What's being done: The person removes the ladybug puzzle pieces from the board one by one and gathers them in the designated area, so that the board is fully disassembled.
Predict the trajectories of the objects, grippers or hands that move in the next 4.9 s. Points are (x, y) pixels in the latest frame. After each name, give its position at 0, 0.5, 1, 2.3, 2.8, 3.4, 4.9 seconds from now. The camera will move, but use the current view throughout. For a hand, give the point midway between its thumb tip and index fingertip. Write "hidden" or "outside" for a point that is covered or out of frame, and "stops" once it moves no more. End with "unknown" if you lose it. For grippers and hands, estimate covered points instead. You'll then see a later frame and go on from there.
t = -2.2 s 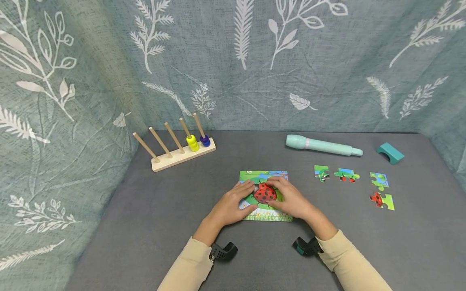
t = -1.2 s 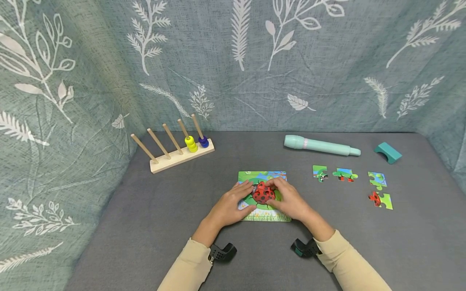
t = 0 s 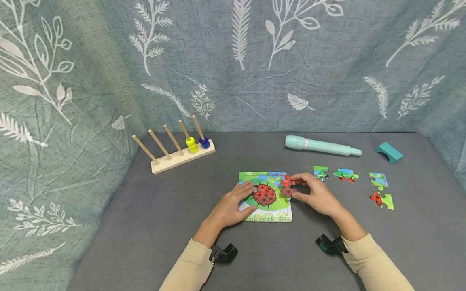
red spotted ladybug body puzzle piece: (288, 187) (328, 189) (348, 191) stops
right hand: (280, 185) (317, 186) (337, 189) (340, 189) (329, 188) (297, 187) (243, 193)

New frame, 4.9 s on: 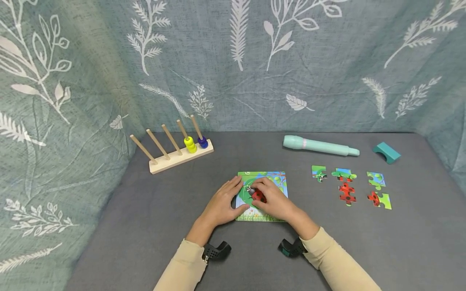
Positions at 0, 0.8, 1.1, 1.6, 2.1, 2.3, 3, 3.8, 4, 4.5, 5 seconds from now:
green ladybug head puzzle piece: (248, 193) (249, 193) (249, 193) (250, 193) (253, 193) (262, 190) (312, 188) (322, 189) stops
right hand: (241, 193) (241, 193) (241, 193) (241, 193) (246, 190) (254, 188) (302, 187) (313, 189) (313, 189) (295, 193) (275, 204)

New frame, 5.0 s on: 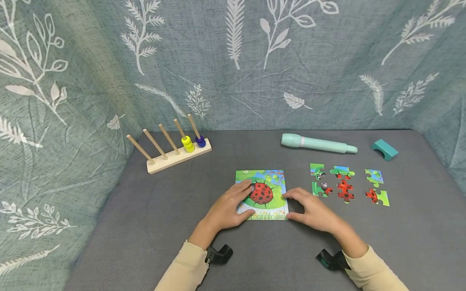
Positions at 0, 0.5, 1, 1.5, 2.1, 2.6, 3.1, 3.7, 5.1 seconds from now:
lime green and white corner puzzle piece: (279, 211) (278, 210) (277, 210) (276, 208) (280, 205) (311, 200) (361, 209) (383, 215) (383, 217)
left hand: (245, 198) (255, 206) stops
right hand: (274, 203) (270, 205) (268, 207) (268, 205) (272, 202) (301, 199) (350, 207) (370, 214) (373, 205)

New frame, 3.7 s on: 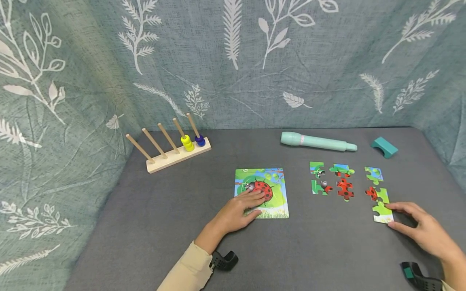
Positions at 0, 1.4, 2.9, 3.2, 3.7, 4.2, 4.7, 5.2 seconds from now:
left hand: (254, 203) (254, 203) (240, 200) (240, 200) unknown
right hand: (370, 212) (373, 203) (252, 204) (252, 204) (253, 207) (253, 205) (254, 204) (259, 200)

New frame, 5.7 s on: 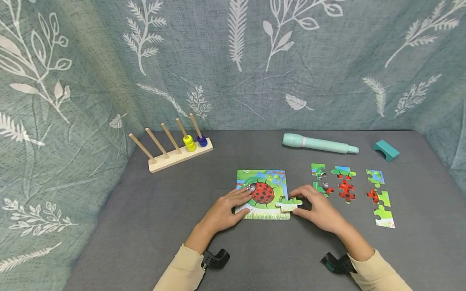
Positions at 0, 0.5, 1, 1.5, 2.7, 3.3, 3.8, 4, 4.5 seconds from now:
green and white tabbed edge puzzle piece: (289, 205) (325, 209) (350, 217) (353, 219) (355, 223) stops
right hand: (280, 202) (315, 206) (339, 211) (341, 213) (301, 204) (250, 203) (242, 206) stops

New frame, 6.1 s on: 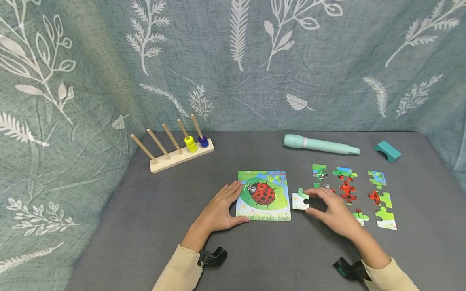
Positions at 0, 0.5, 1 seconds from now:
white and green corner puzzle piece: (300, 200) (321, 207) (325, 212)
right hand: (293, 199) (313, 205) (317, 211)

